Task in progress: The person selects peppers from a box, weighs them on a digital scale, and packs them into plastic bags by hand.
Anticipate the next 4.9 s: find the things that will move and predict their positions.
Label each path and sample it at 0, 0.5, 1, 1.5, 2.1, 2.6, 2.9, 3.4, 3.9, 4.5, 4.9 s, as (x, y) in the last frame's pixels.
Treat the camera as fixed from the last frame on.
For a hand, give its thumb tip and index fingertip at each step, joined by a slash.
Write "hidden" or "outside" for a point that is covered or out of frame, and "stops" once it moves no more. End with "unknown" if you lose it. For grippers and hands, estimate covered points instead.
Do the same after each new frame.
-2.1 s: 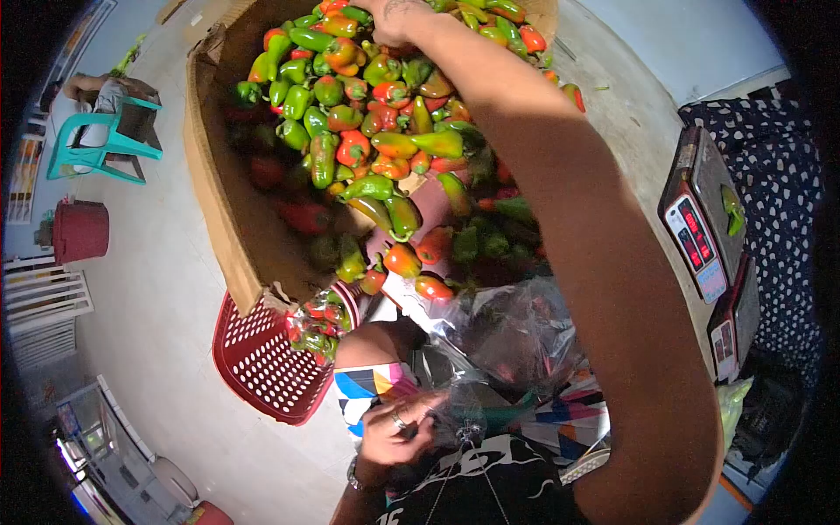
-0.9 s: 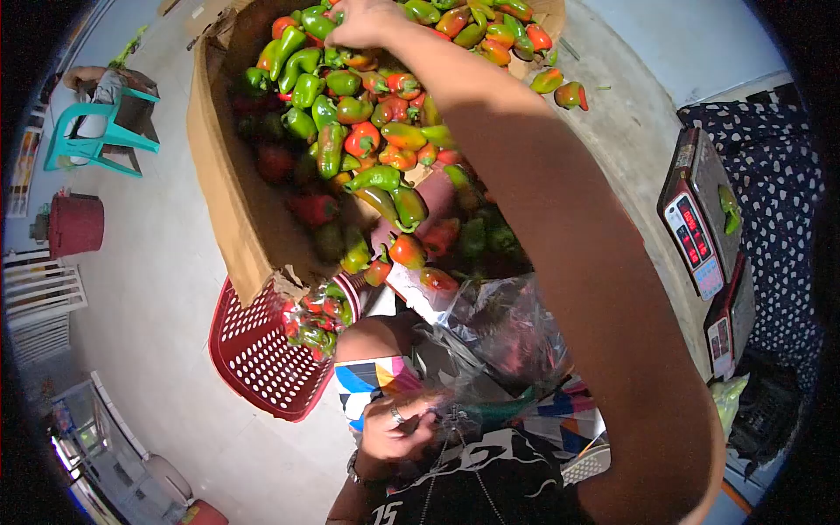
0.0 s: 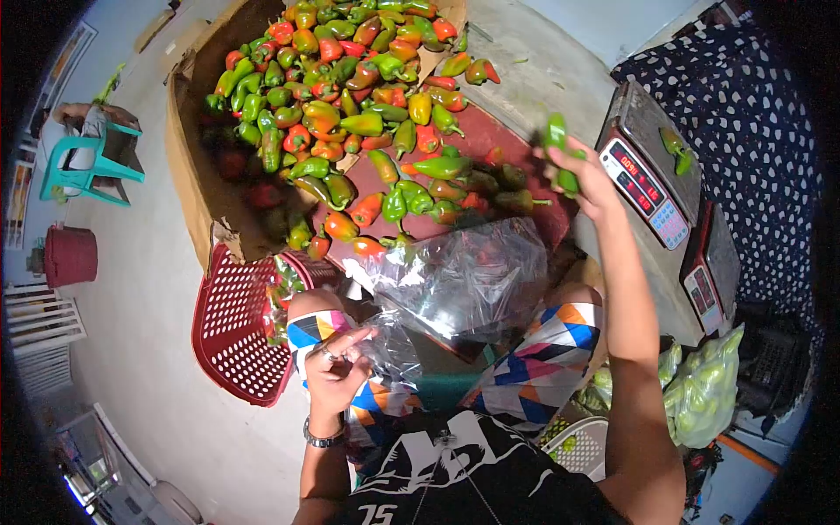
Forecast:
long green pepper: (555, 133) (686, 146) (666, 148) stops
stubby dark green pepper: (567, 181) (696, 161) (710, 168) (724, 174) (701, 183) (686, 191) (686, 190) (686, 190) (653, 161) (559, 102) (358, 87)
right hand: (550, 148)/(545, 141) (682, 162)/(689, 150) (670, 166)/(681, 146) (726, 152)/(722, 155) (705, 177)/(703, 178) (689, 178)/(691, 192) (699, 173)/(704, 192) (705, 176)/(705, 190) (693, 181)/(701, 196) (552, 79)/(547, 86) (343, 75)/(346, 82)

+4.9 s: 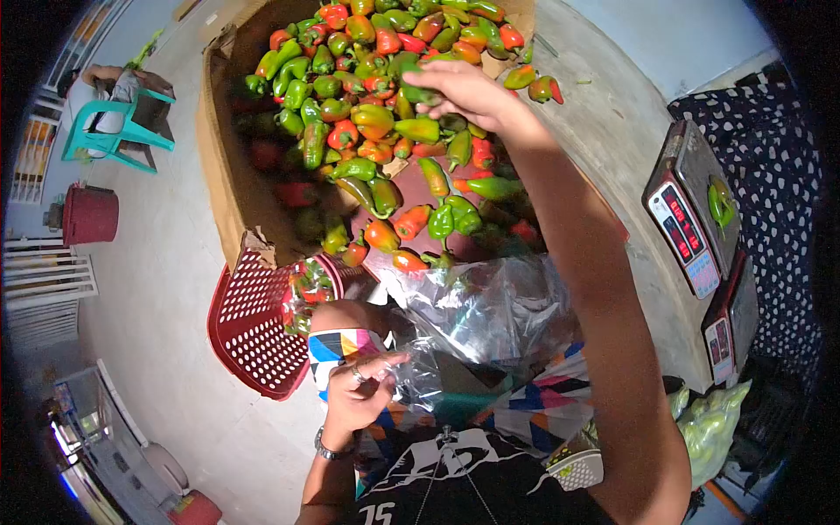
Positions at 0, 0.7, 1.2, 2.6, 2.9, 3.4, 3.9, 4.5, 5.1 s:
small clear plastic bag: (417, 378) (417, 371) (417, 373) (415, 376) (416, 375) (419, 376) (428, 370) stops
stubby dark green pepper: (417, 89) (332, 193) stops
blocky light green pepper: hidden hidden hidden (299, 105) (351, 73) (435, 132) (731, 225) (725, 236) (727, 236)
right hand: (405, 77)/(407, 84) (416, 53)/(419, 36) (422, 52)/(429, 50) (300, 125)/(315, 108) (363, 63)/(340, 66) (431, 103)/(421, 120) (730, 221)/(724, 222) (733, 228)/(729, 231) (734, 280)/(731, 279)

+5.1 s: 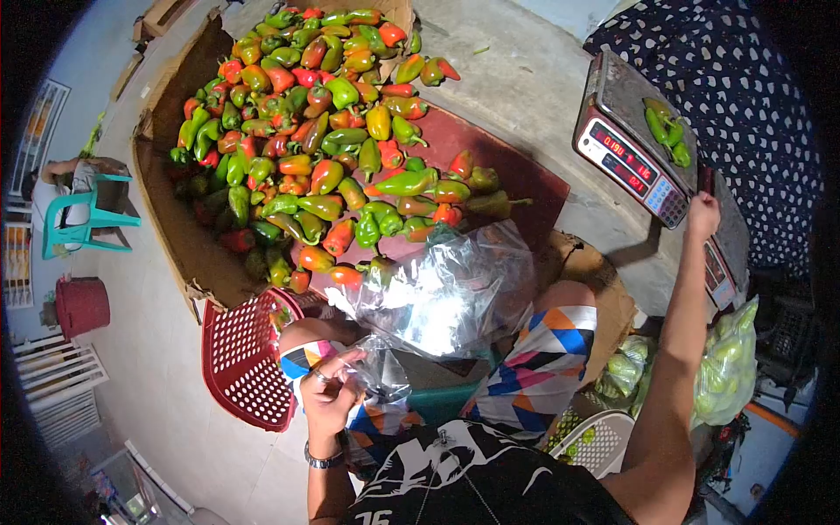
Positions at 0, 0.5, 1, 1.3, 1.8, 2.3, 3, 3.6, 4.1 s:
small clear plastic bag: (381, 369) (382, 371) (387, 369) (382, 365) (381, 367) (382, 368) (351, 398) (422, 316) (402, 323)
long green pepper: (656, 126) (656, 126) (656, 126) (657, 129) (666, 155) (666, 160) (678, 207) (560, 324) (475, 342)
blocky light green pepper: (680, 154) (680, 154) (680, 154) hidden hidden hidden (670, 237) (554, 371) (479, 389)
slender green pepper: (675, 134) (675, 134) (675, 134) (675, 135) (677, 137) (671, 138) (700, 234) (598, 345) (514, 357)
left hand: (351, 382)/(356, 354) (351, 384)/(356, 355) (357, 382)/(365, 353) (354, 377)/(360, 348) (354, 380)/(359, 349) (356, 380)/(362, 351) (301, 391)/(309, 378) (371, 326)/(417, 270) (420, 371)/(455, 315)
right hand: (703, 198)/(700, 198) (576, 333)/(569, 335) (682, 166)/(686, 175) (653, 114)/(674, 115) (662, 138)/(680, 132) (653, 140)/(682, 130) (715, 216)/(677, 176) (636, 348)/(554, 289) (527, 353)/(466, 318)

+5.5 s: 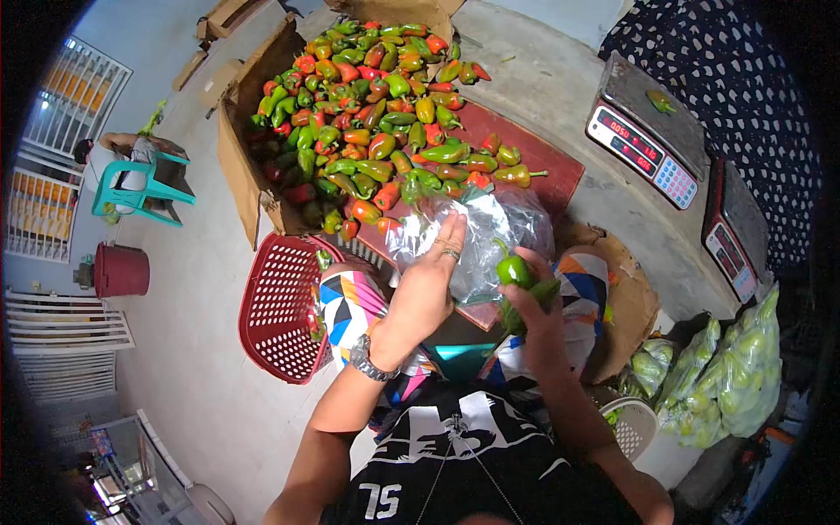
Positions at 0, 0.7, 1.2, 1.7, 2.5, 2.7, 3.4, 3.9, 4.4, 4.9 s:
small clear plastic bag: (440, 234) (440, 241) (436, 243) (433, 242) (477, 256) (475, 233) (470, 149) (466, 157) (483, 250) (486, 237)
long green pepper: (514, 272) (489, 299) (492, 283) (491, 250) (488, 222) (477, 194) hidden hidden hidden hidden
blocky light green pepper: (514, 312) (489, 322) (485, 309) (477, 282) (478, 251) (474, 248) (457, 196) (444, 158) (461, 228) (463, 217)
slender green pepper: (541, 293) (517, 288) (511, 278) (504, 270) (504, 243) (509, 213) (527, 116) (516, 141) (502, 271) hidden
left hand: (437, 287)/(462, 218) (466, 299)/(498, 239) (462, 297)/(491, 238) (464, 291)/(475, 229) (455, 259)/(475, 191) (438, 215)/(469, 140) (397, 157)/(448, 98) (423, 186)/(475, 102) (514, 326)/(547, 284) (518, 322)/(536, 278)
right hand: (512, 289)/(518, 255) (501, 291)/(480, 259) (502, 260)/(479, 265) (497, 258)/(484, 248) (501, 257)/(507, 227) (537, 200)/(526, 180) (541, 145)/(533, 77) (505, 174)/(505, 128) (502, 250)/(488, 239) (476, 217)/(482, 204)

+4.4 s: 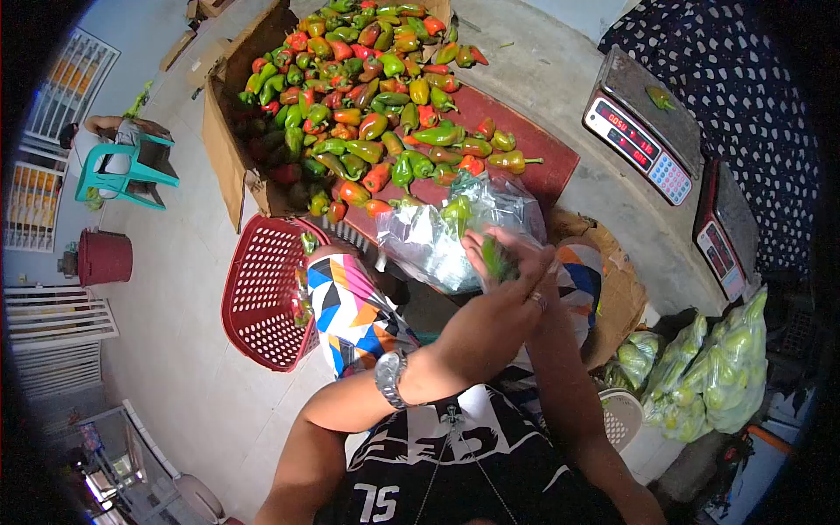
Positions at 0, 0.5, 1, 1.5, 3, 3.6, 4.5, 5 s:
small clear plastic bag: (479, 236) (480, 222) (485, 212) (497, 212) (435, 217) (462, 244) (463, 169) (433, 216)
long green pepper: hidden hidden hidden hidden (433, 173) hidden hidden (422, 252)
blocky light green pepper: (457, 213) (458, 202) hidden hidden (411, 195) hidden hidden hidden
green pepper with orange patch: (660, 98) (660, 98) (660, 98) (660, 98) (454, 236) (446, 237) hidden hidden
left hand: (512, 316)/(546, 274) (515, 312)/(535, 268) (514, 287)/(534, 247) (457, 240)/(492, 157) (486, 293)/(502, 234) (432, 246)/(462, 163) (394, 212)/(426, 90) (447, 224)/(418, 158)
right hand: (498, 237)/(483, 225) (469, 202)/(476, 189) (456, 183)/(469, 179) (651, 113)/(651, 107) (462, 233)/(463, 226) (508, 220)/(493, 198) (418, 180)/(400, 148) (398, 141)/(398, 171)

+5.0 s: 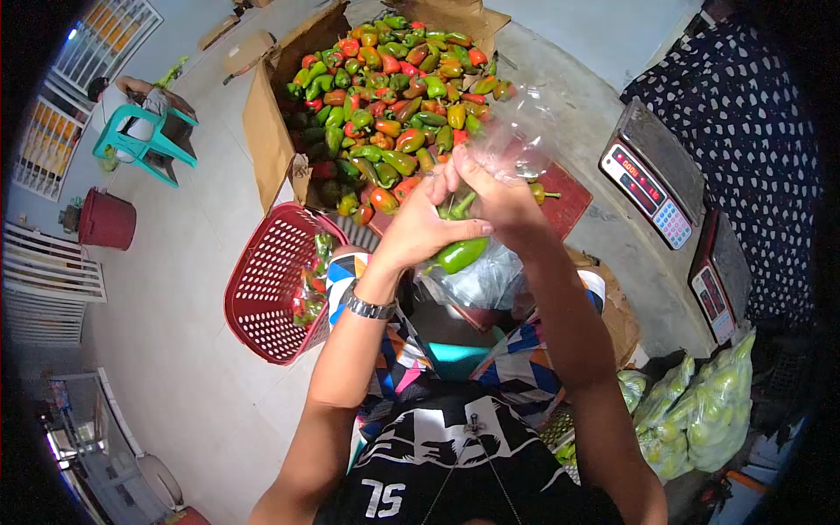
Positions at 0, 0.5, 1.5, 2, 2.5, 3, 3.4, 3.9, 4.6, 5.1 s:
small clear plastic bag: (475, 223) (469, 253) (463, 296) (454, 301) (455, 294) (451, 274) (583, 305) (592, 328) (439, 344) (466, 288)
long green pepper: (461, 253) (465, 286) (460, 325) (462, 322) hidden hidden hidden hidden (465, 343) hidden
blocky light green pepper: hidden (453, 269) (439, 320) (440, 308) hidden hidden hidden hidden (444, 380) hidden
left hand: (486, 232)/(465, 173) (472, 237)/(473, 250) (476, 270)/(463, 296) (469, 266)/(470, 281) (452, 302)/(452, 298) (425, 261)/(426, 260) (545, 256)/(543, 261) (566, 259)/(570, 262) (476, 275)/(483, 278) (462, 259)/(473, 246)
right hand: (459, 152)/(454, 178) (490, 142)/(485, 189) (581, 127)/(585, 145) (474, 287)/(489, 260) (499, 263)/(509, 269) (488, 262)/(480, 291) (499, 281)/(487, 306) (552, 281)/(532, 297) (472, 292)/(455, 281) (485, 266)/(488, 260)

